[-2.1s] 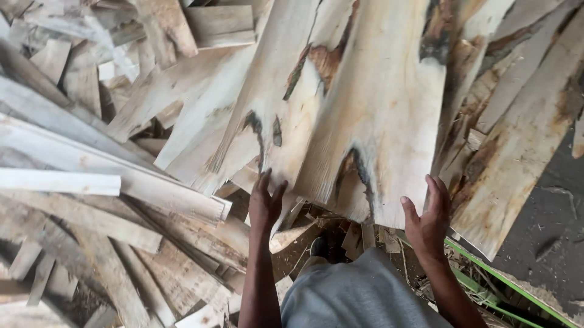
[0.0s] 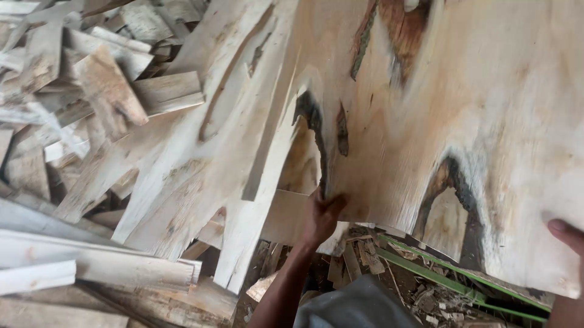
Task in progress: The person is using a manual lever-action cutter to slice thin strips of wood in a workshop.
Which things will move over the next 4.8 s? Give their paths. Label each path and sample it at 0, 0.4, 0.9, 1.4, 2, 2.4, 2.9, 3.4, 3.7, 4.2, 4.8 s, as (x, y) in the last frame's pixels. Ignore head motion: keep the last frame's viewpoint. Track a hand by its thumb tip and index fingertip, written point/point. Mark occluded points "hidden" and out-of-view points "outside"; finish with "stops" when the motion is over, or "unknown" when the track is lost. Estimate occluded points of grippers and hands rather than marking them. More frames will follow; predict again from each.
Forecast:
large pale wood veneer sheet, trimmed to a strip: (420, 118) (486, 160) (493, 165) (493, 179) (481, 193) (466, 197) (463, 192) (464, 186) stops
left hand: (343, 198)/(343, 193) (403, 257)/(415, 250) (398, 256)/(416, 244) (409, 263)/(416, 257) (462, 259)/(442, 250) (523, 272)/(505, 235) (524, 261)/(500, 226) (523, 255)/(501, 222) (522, 253)/(500, 220) (522, 255)/(500, 222) (514, 256)/(496, 223)

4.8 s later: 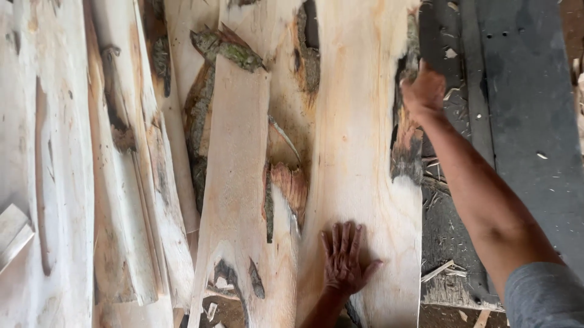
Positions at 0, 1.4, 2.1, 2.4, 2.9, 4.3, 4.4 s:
large pale wood veneer sheet, trimmed to a strip: (319, 173) (331, 191) (454, 271) outside (440, 254) (515, 308) (529, 292)
left hand: (379, 257)/(356, 221) (376, 255)/(360, 225) (319, 287)/(317, 280) outside (314, 268)/(329, 252) outside/(366, 317) outside/(377, 309)
right hand: (411, 78)/(418, 65) (426, 309)/(446, 290) outside outside outside/(398, 327) outside outside

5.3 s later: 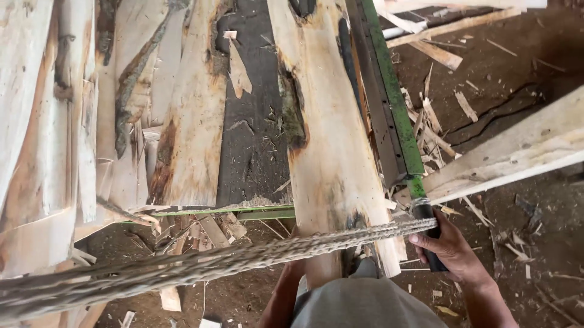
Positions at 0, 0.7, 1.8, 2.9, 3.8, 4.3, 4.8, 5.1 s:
large pale wood veneer sheet, trimmed to a strip: (330, 132) (323, 130) (325, 108) (314, 119) (304, 99) (326, 116) (330, 125) (343, 131)
green cutter lever with blade and roped black handle: (391, 100) (383, 95) (382, 110) (395, 112) (394, 106) (390, 103) (391, 106) (397, 100)
left hand: (306, 228)/(297, 214) (312, 225)/(310, 217) (311, 167)/(309, 163) (299, 187)/(276, 169) (327, 147)/(322, 137) (282, 155)/(286, 141) (307, 174)/(301, 155) (319, 185)/(313, 168)
right hand: (414, 235)/(411, 213) (422, 233)/(420, 215) (415, 242)/(418, 233) (417, 235)/(420, 228) (409, 239)/(415, 226) (413, 238)/(417, 221) (419, 232)/(420, 226) (433, 230)/(427, 218)

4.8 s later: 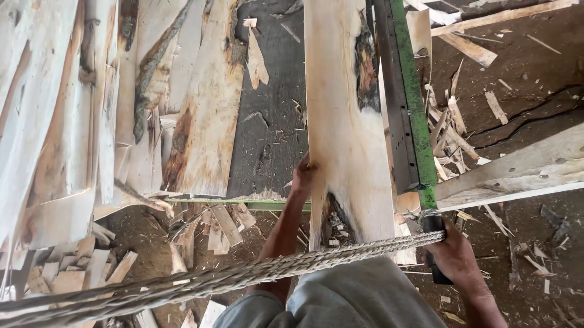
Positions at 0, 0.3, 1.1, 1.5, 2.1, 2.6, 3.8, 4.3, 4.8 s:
large pale wood veneer sheet, trimmed to a strip: (345, 118) (357, 126) (375, 116) (372, 108) (366, 112) (359, 111) (360, 117) (348, 110) (327, 116)
green cutter lever with blade and roped black handle: (409, 105) (415, 100) (411, 96) (404, 100) (396, 105) (391, 107) (390, 126) (398, 114) (405, 107)
left hand: (317, 166)/(313, 147) (328, 178)/(324, 161) (356, 164)/(347, 147) (361, 149)/(350, 133) (360, 147)/(348, 131) (357, 140)/(344, 124) (357, 144)/(346, 128) (341, 149)/(341, 147) (310, 173)/(296, 164)
right hand: (424, 235)/(425, 228) (437, 235)/(433, 222) (420, 234)/(428, 218) (416, 243)/(423, 217) (407, 240)/(420, 212) (403, 235)/(417, 213) (393, 240)/(406, 224) (402, 237)/(413, 224) (420, 238)/(431, 226)

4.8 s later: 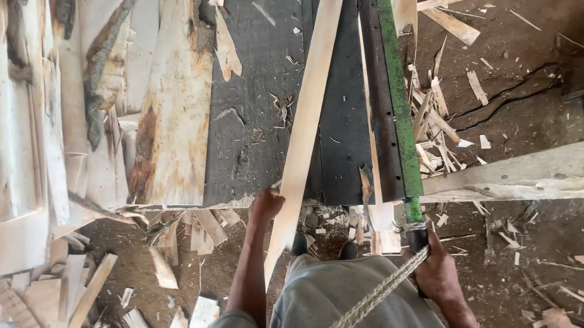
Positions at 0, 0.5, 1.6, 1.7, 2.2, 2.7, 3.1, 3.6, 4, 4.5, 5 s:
large pale wood veneer sheet, trimmed to a strip: (308, 114) (310, 108) (241, 143) (243, 141) (211, 142) (190, 84) (105, 108) (194, 140) (224, 144) (227, 142) (222, 156)
green cutter lever with blade and roped black handle: (394, 105) (398, 108) (409, 144) (417, 146) (392, 131) (397, 130) (398, 131) (398, 132) (387, 132) (388, 136) (392, 118)
left hand: (292, 177)/(275, 166) (298, 130)/(291, 122) (247, 134)/(245, 133) (254, 135)/(251, 132) (251, 130)/(248, 127) (106, 3)/(102, 4) outside (180, 146)/(161, 147) (218, 149)/(204, 151) (223, 145)/(208, 148) (210, 161)/(195, 161)
right hand: (407, 248)/(418, 233) (401, 254)/(417, 237) (411, 278)/(409, 279) (423, 287)/(419, 282) (388, 255)/(395, 246) (400, 275)/(406, 245) (394, 264)/(398, 245) (393, 257)/(398, 252) (392, 261)/(397, 238) (389, 256)/(393, 239) (400, 244)/(397, 239)

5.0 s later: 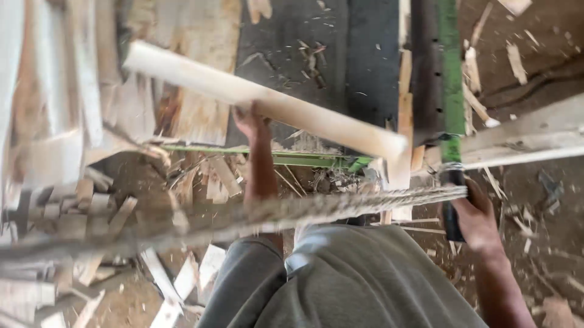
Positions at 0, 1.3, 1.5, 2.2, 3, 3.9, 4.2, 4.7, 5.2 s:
wood veneer offcut with dark bark patch: (403, 118) (403, 118) (403, 118) (429, 109) (430, 87) outside outside outside (396, 9)
left hand: (252, 102)/(235, 102) (232, 206)/(235, 202) (278, 189)/(278, 184) (360, 127)/(359, 124) (369, 115)/(364, 102) (373, 122)/(365, 109) (449, 75)/(436, 54) (523, 40)/(511, 29) (353, 90)/(353, 85)
right hand: (443, 191)/(438, 188) (278, 211)/(275, 197) (335, 215)/(337, 207) (384, 190)/(394, 189) (382, 177)/(384, 182) (470, 177)/(462, 183) (503, 177)/(502, 176) (538, 132)/(529, 135) (468, 140)/(471, 128)

